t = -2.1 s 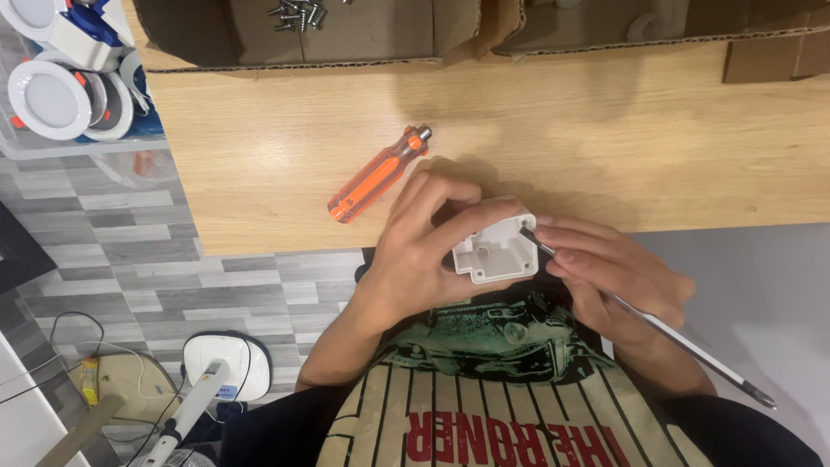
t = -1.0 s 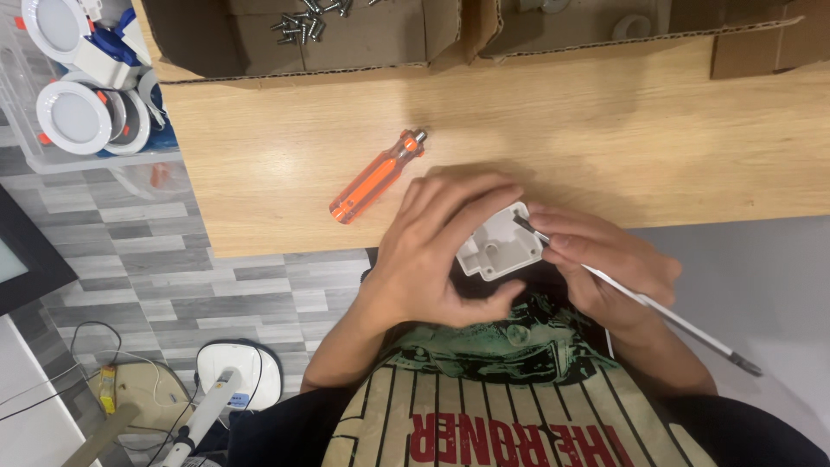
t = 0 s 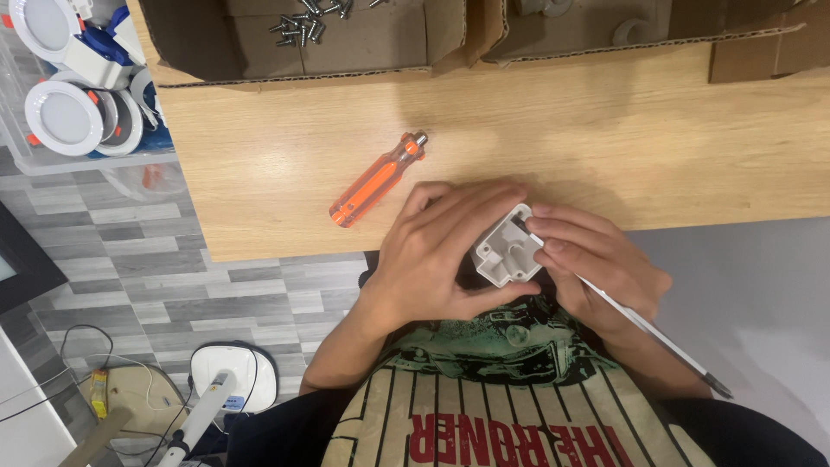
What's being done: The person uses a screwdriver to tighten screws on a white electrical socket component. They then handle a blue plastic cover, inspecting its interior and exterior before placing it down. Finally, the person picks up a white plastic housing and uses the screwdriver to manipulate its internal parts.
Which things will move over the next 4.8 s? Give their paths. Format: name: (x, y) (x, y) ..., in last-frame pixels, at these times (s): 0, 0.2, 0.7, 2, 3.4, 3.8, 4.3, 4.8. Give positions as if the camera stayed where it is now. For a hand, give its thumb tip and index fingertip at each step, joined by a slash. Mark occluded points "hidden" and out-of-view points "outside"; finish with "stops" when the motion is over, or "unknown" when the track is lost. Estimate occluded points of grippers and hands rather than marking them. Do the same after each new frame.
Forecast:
long metal screwdriver shaft: (622, 309) (625, 311) (620, 310) (644, 311) (598, 334) (589, 339) (580, 338) (579, 336)
left hand: (542, 288)/(521, 197) (545, 288)/(519, 198) (545, 289)/(519, 197) (546, 292)/(517, 199) (539, 275)/(514, 202) (534, 266)/(515, 201) (534, 258)/(513, 204) (533, 253)/(514, 201)
right hand: (536, 252)/(545, 246) (543, 254)/(550, 250) (537, 254)/(544, 244) (557, 266)/(565, 244) (514, 267)/(535, 254) (511, 267)/(527, 256) (511, 267)/(524, 254) (509, 264)/(521, 252)

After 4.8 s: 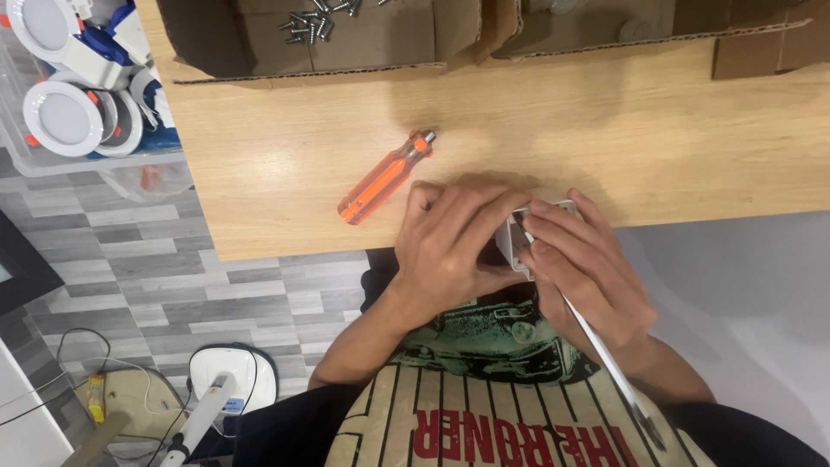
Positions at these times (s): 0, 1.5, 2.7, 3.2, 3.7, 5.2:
long metal screwdriver shaft: (587, 330) (609, 328) (642, 340) (641, 338) (640, 335) (643, 323)
left hand: (542, 248)/(521, 197) (555, 261)/(525, 198) (548, 259)/(524, 201) stops
right hand: (516, 260)/(529, 247) (515, 256)/(528, 243) (545, 308)/(550, 280) (544, 296)/(536, 266) (546, 293)/(523, 261) (537, 277)/(530, 260)

